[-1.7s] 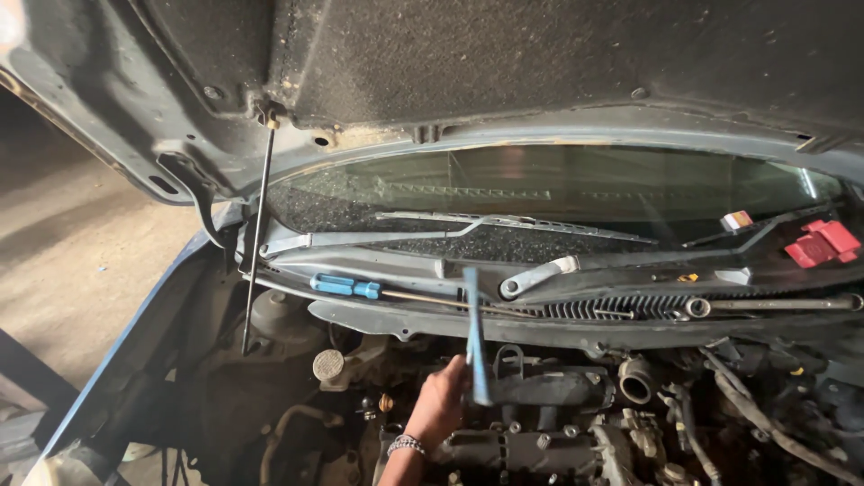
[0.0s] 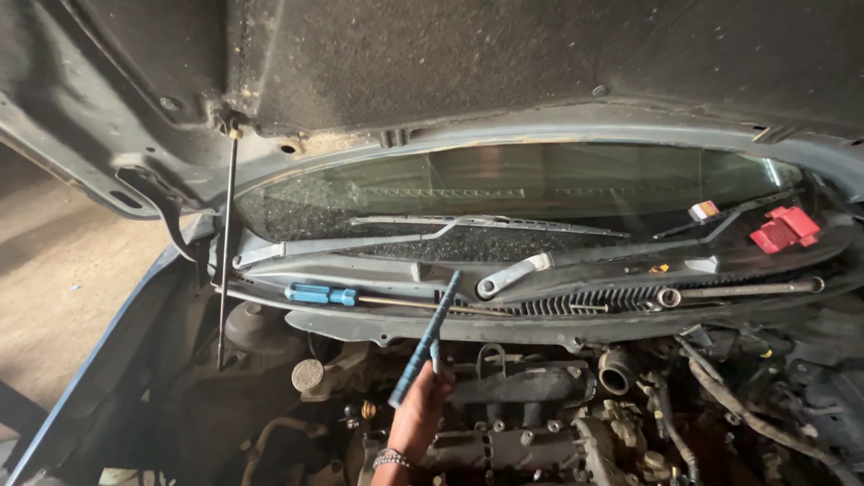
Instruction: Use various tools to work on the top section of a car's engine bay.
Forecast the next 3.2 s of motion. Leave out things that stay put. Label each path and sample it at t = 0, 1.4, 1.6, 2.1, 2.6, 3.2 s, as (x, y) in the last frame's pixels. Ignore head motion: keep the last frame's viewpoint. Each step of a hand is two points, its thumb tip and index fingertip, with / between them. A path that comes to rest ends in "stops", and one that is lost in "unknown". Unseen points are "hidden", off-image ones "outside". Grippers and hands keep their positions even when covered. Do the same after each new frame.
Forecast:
blue T-handle socket wrench: (431, 342) (497, 343) (496, 345) (495, 349) (483, 347) (480, 344)
left hand: (443, 387)/(442, 368) (488, 396)/(486, 369) (490, 401)/(483, 364) (454, 366)/(450, 348) (497, 356)/(458, 325) (503, 362)/(457, 338)
right hand: (626, 427)/(609, 410) (573, 466)/(590, 423) (502, 373)/(532, 342) (488, 364)/(512, 333) (476, 361)/(513, 335) (498, 353)/(514, 330)

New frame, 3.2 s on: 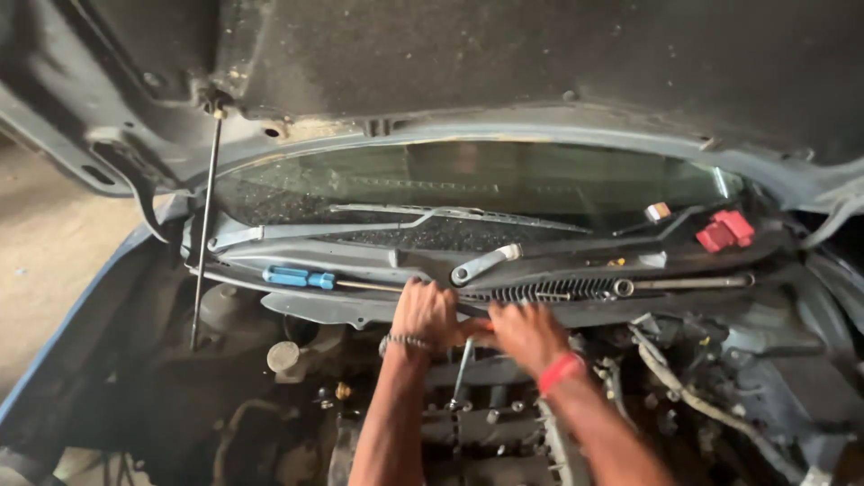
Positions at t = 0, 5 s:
blue T-handle socket wrench: (471, 323) (522, 325)
left hand: (492, 338)/(451, 316) (507, 372)/(519, 348)

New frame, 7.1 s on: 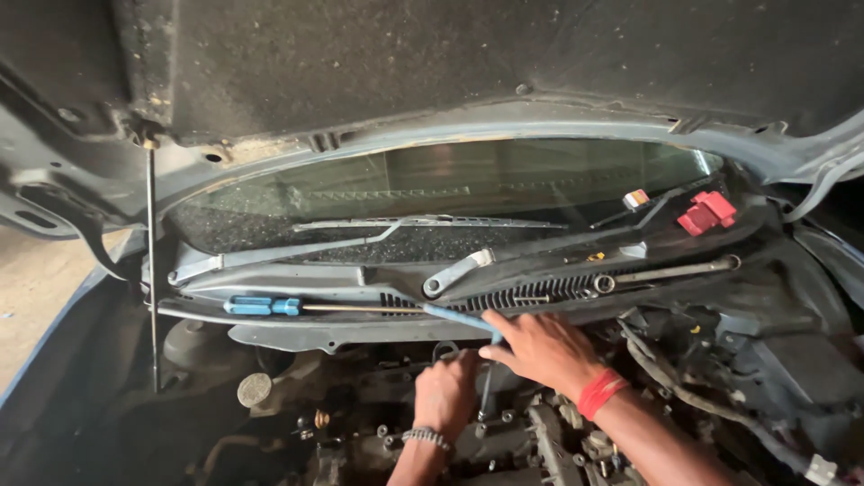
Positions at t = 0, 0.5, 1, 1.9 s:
left hand: (478, 371)/(471, 358) (497, 341)/(458, 332) (489, 335)/(454, 319) (498, 340)/(479, 345)
right hand: (486, 350)/(492, 319) (483, 354)/(490, 317) (489, 346)/(501, 320) (471, 320)/(472, 305)

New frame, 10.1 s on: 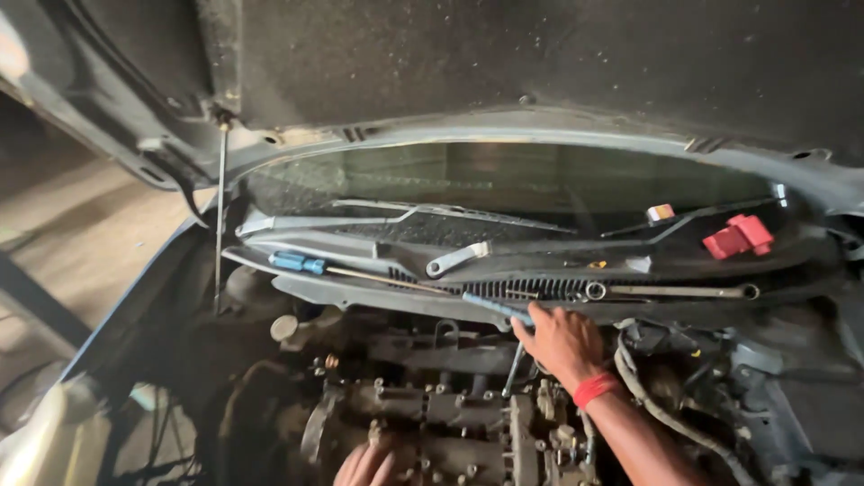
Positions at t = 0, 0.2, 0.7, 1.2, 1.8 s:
right hand: (514, 314)/(535, 314) (512, 323)/(534, 322) (528, 333)/(549, 315) (508, 300)/(520, 297) (534, 283)/(530, 293)

